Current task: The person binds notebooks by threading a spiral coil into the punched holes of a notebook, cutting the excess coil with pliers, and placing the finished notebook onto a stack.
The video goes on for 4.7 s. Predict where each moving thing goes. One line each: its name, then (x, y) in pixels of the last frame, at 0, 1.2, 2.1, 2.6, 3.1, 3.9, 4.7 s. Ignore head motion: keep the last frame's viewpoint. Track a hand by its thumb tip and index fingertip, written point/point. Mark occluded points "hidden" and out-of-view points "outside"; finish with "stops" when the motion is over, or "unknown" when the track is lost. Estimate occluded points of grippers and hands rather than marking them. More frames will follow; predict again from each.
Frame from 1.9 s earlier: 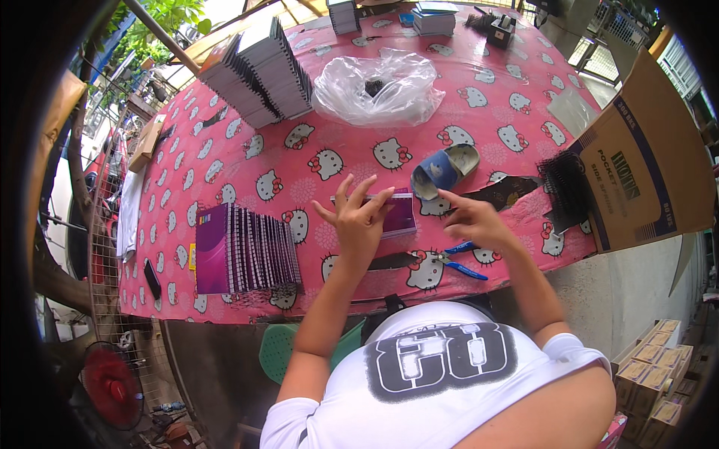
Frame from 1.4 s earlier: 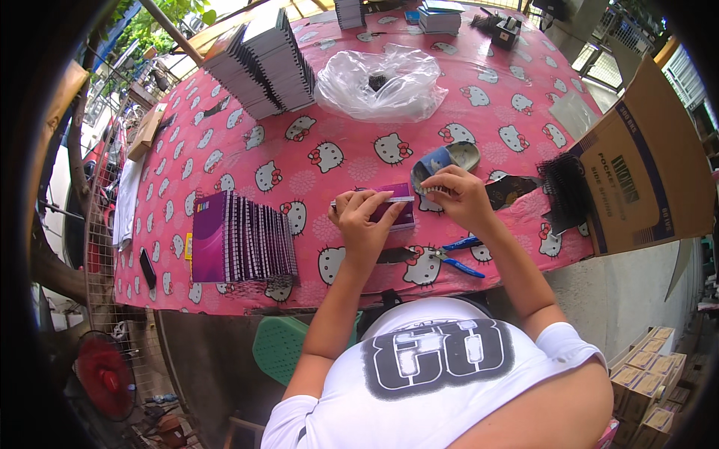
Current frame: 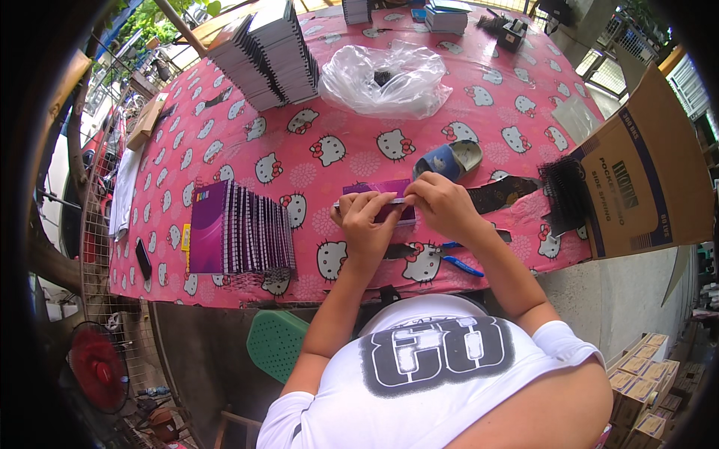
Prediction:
blue slide sandal: (447, 161) (430, 154) (434, 158) (430, 164) stops
blue-handled pliers: (452, 256) (452, 256) (452, 256) (452, 256) (452, 256) (452, 256) (402, 225)
purple notebook: (376, 204) (384, 195) (389, 194) (385, 202) (379, 205) (365, 204) (379, 190)
black spiral coil: (409, 200) (399, 189) (384, 173) (383, 191) (373, 195) (358, 197) (380, 180)
left hand: (398, 210)/(392, 196) (396, 195)/(380, 180) (382, 180)/(368, 178) (380, 198)/(370, 189) (384, 203)/(370, 189) (355, 207)/(353, 192) (370, 210)/(362, 207)
right hand: (407, 201)/(416, 196) (431, 173)/(428, 155) (381, 208)/(399, 150) (398, 213)/(401, 192) (392, 215)/(395, 200) (375, 217)/(378, 204) (408, 240)/(412, 205)

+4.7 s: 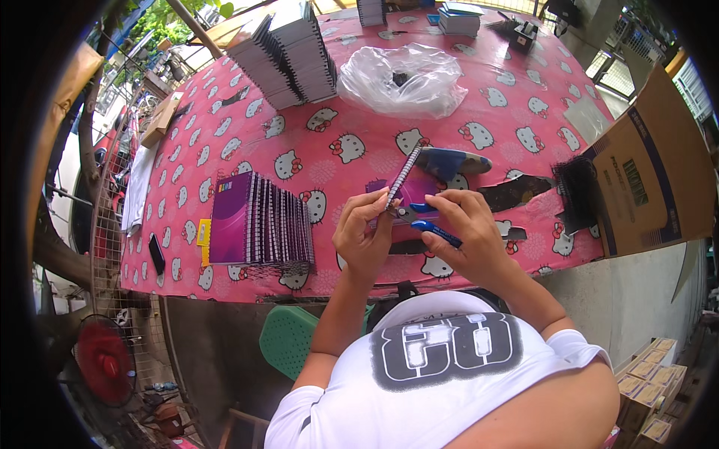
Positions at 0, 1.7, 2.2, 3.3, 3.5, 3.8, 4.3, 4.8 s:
blue slide sandal: (452, 163) (452, 163) (452, 163) (452, 163) (452, 163) (446, 165) (445, 134) (474, 153)
blue-handled pliers: (425, 219) (460, 256) stops
purple notebook: (401, 185) (227, 219) stops
purple notebook: (420, 193) (402, 194) (403, 192) (404, 194) (403, 194) (396, 200) (409, 193) (409, 196)
black spiral coil: hidden (457, 191) (446, 195) (426, 194) (428, 194) (426, 202) (433, 190) (431, 193)
left hand: (393, 204)/(386, 200) (415, 199)/(413, 190) (423, 195)/(415, 189) (415, 200)/(414, 189) (418, 199)/(416, 190) (413, 208)/(411, 195) (425, 195)/(412, 184) (418, 199)/(404, 183)
right hand: (431, 233)/(435, 199) (464, 205)/(460, 188) (447, 200)/(438, 192) (424, 196)/(431, 191) (428, 193)/(435, 192) (465, 187)/(468, 185) (464, 159)/(467, 146) (467, 172)/(461, 154)

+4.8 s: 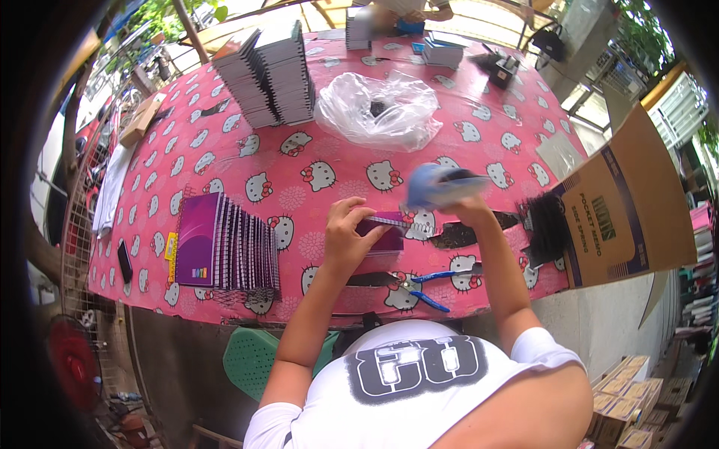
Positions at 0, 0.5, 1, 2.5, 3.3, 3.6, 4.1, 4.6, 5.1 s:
blue slide sandal: (444, 186) (379, 183) (413, 191) stops
blue-handled pliers: (425, 287) (425, 287) (420, 282) hidden (447, 279) stops
purple notebook: (376, 227) (368, 220) (374, 221) (194, 214) (197, 239) stops
purple notebook: (389, 241) (389, 241) (389, 241) (389, 241) (389, 241) (376, 229) (371, 223) stops
black spiral coil: (399, 223) (383, 215) (375, 200) (242, 216) hidden hidden hidden hidden hidden
black spiral coil: hidden hidden hidden hidden hidden (530, 210) (417, 220) (414, 226) (401, 225)
left hand: (385, 228)/(373, 212) (349, 216)/(342, 197) (354, 208)/(347, 207) (161, 293)/(152, 275) (284, 291)/(272, 252) (379, 213)/(374, 204) (379, 228)/(376, 216) (388, 228)/(378, 221) (386, 229)/(377, 220)
right hand: (435, 204)/(431, 186) (406, 191)/(394, 176) (431, 283)/(429, 257) (217, 184)/(212, 155) (510, 195)/(526, 190) (525, 214)/(530, 218) (422, 228)/(419, 214) (409, 226)/(404, 219) (405, 226)/(408, 221)

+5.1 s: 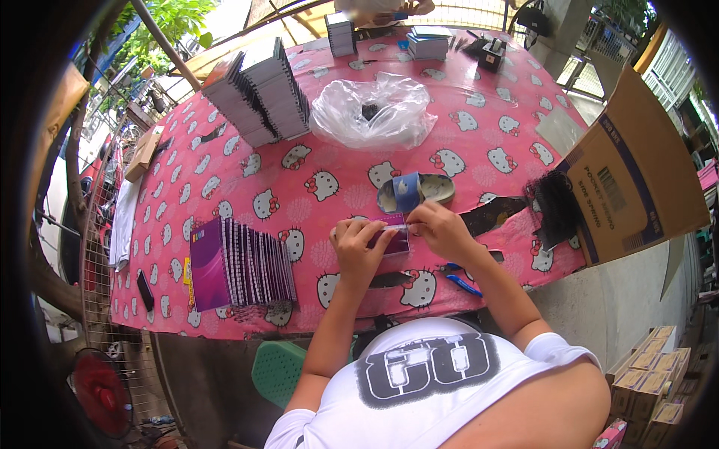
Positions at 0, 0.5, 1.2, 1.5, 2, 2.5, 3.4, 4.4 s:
blue slide sandal: (416, 192) (416, 192) (413, 191) (459, 182) (401, 191) (394, 181) (417, 186) (417, 186)
blue-handled pliers: (457, 276) (457, 276) (457, 276) (457, 276) (457, 276) (457, 276) (396, 256) (450, 270)
purple notebook: (376, 231) (376, 234) (380, 233) (379, 230) (376, 224) (376, 230) (365, 229) (205, 262)
black spiral coil: (407, 227) (400, 231) (409, 231) (406, 226) (394, 219) (388, 223) (368, 222) hidden
left hand: (392, 232)/(382, 225) (386, 235)/(380, 229) (385, 237)/(385, 225) (395, 235)/(383, 222) (377, 224)/(365, 204) (354, 229)/(348, 214) (364, 241)/(355, 232) (187, 295)/(179, 295)
right hand: (410, 227)/(413, 222) (396, 234)/(402, 222) (432, 209)/(432, 186) (437, 203)/(433, 190) (424, 200)/(415, 185) (422, 187)/(414, 167) (396, 271)/(400, 234) (409, 388)/(432, 379)

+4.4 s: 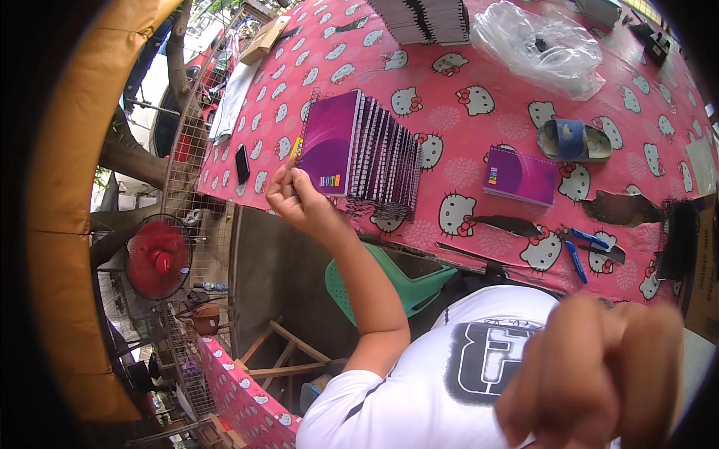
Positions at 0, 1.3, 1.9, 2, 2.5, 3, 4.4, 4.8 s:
blue slide sandal: (574, 140) (574, 140) (574, 140) (574, 140) (574, 140) (574, 140) (567, 137) (617, 186)
black spiral coil: hidden hidden hidden (664, 227) (642, 209) (573, 194) (568, 191) (560, 190)
left hand: (292, 171)/(281, 170) (233, 263)/(214, 257) (533, 163)/(533, 145) (527, 172)/(527, 154) (534, 183)/(538, 168) (545, 186)/(538, 177) (549, 184)/(549, 173) (546, 190)/(546, 158)

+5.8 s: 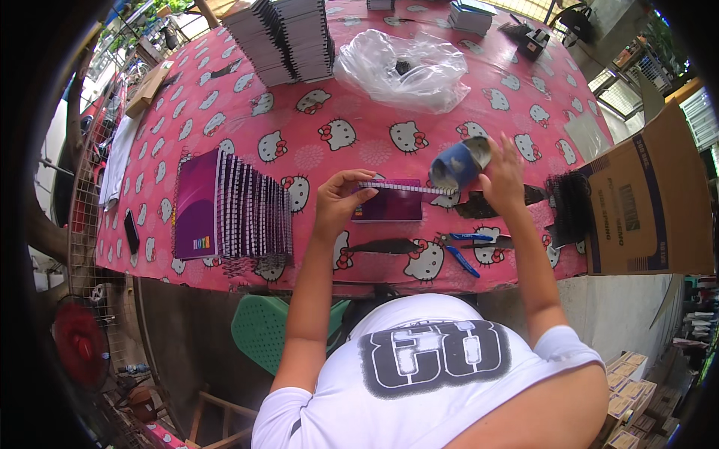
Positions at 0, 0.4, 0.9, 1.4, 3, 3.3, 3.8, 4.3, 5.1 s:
blue slide sandal: (461, 164) (459, 161) (459, 161) (459, 161) (459, 161) (459, 161) (453, 162) (467, 147) (467, 147)
purple notebook: (390, 194) (415, 194) (422, 206) (435, 205) (277, 240) (205, 202) (196, 204) stops
purple notebook: (389, 209) (389, 209) (389, 209) (389, 209) (389, 209) (389, 209) (389, 209) (392, 201) (388, 186)
black spiral coil: (407, 189) (419, 185) (431, 201) (440, 198) hidden (167, 212) (168, 207) hidden hidden
left hand: (374, 189)/(369, 174) (402, 195)/(396, 172) (410, 204)/(406, 183) (413, 208)/(405, 193) (269, 267)/(249, 243) (157, 262)/(178, 223) (171, 356)/(142, 312) (400, 186)/(398, 177) (408, 184)/(404, 180)
right hand: (487, 168)/(493, 140) (430, 194)/(430, 179) (431, 209)/(434, 198) (459, 224)/(474, 195) (323, 230)/(286, 187) (205, 174)/(213, 142) (435, 166)/(452, 129) (534, 179)/(553, 172) (438, 191)/(438, 180)

